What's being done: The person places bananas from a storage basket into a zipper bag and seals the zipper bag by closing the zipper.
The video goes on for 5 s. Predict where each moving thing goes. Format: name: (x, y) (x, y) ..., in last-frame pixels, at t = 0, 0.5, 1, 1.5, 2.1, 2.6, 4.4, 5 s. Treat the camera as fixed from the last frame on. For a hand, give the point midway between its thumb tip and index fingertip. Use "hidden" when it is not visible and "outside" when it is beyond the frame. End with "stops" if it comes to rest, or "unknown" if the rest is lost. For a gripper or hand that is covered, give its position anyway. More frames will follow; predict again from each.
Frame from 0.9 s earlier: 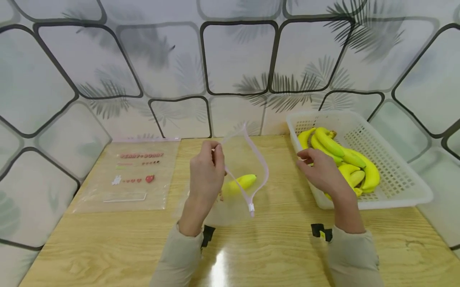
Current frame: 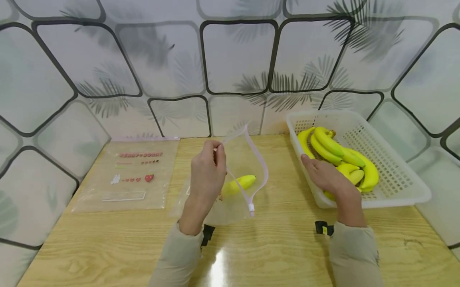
yellow banana: (345, 171) (345, 171) (346, 175) (346, 180) (328, 162) (310, 150) (273, 166) (264, 168)
right hand: (303, 157) (317, 166) (330, 169) (334, 175) (326, 156) (306, 148) (268, 171) (261, 170)

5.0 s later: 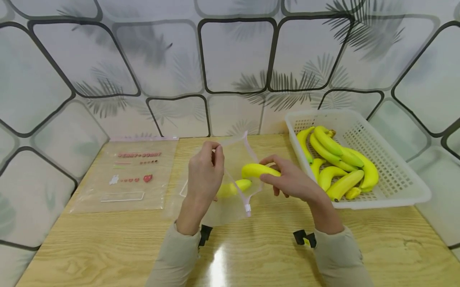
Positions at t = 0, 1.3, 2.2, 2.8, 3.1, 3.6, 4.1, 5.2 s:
yellow banana: (262, 171) (257, 173) (257, 172) (256, 172) (258, 168) (256, 169) (254, 170) (252, 171)

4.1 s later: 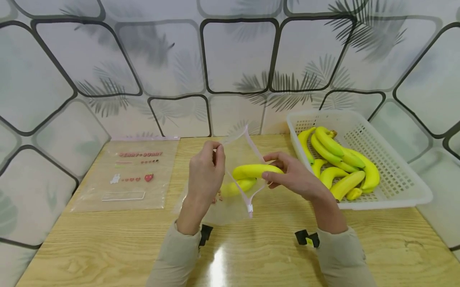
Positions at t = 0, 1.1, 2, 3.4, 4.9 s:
yellow banana: (256, 171) (254, 171) (252, 172) (248, 172) (228, 178)

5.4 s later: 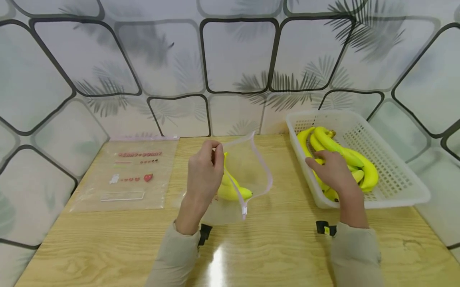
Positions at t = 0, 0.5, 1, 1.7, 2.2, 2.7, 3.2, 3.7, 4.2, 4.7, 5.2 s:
yellow banana: (328, 175) (328, 176) (329, 177) (316, 151) (284, 170) (275, 167) (269, 169) (267, 170) (266, 168) (260, 172) (260, 181)
right hand: (309, 155) (314, 173) (324, 168) (319, 148) (287, 165) (276, 165) (270, 162) (267, 164) (267, 162) (263, 168) (261, 176)

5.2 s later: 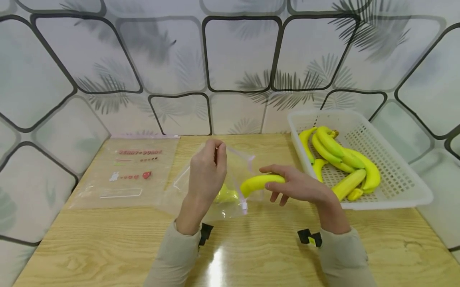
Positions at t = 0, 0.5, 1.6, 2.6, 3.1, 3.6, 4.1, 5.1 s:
yellow banana: (261, 181) (256, 171) (250, 181) (245, 185) (240, 187) (236, 185) stops
right hand: (262, 176) (263, 169) (252, 173) (248, 182) (251, 180) (249, 179) stops

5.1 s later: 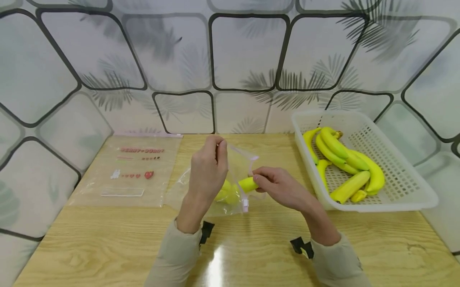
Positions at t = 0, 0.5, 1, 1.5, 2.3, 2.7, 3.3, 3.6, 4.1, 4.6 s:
yellow banana: (244, 186) (244, 186) (245, 185) (246, 183) (249, 179) (233, 205) stops
left hand: (225, 144) (225, 144) (225, 144) (224, 144) (232, 147) stops
right hand: (250, 179) (251, 179) (252, 176) (259, 166) (268, 158) (268, 159) (266, 162) stops

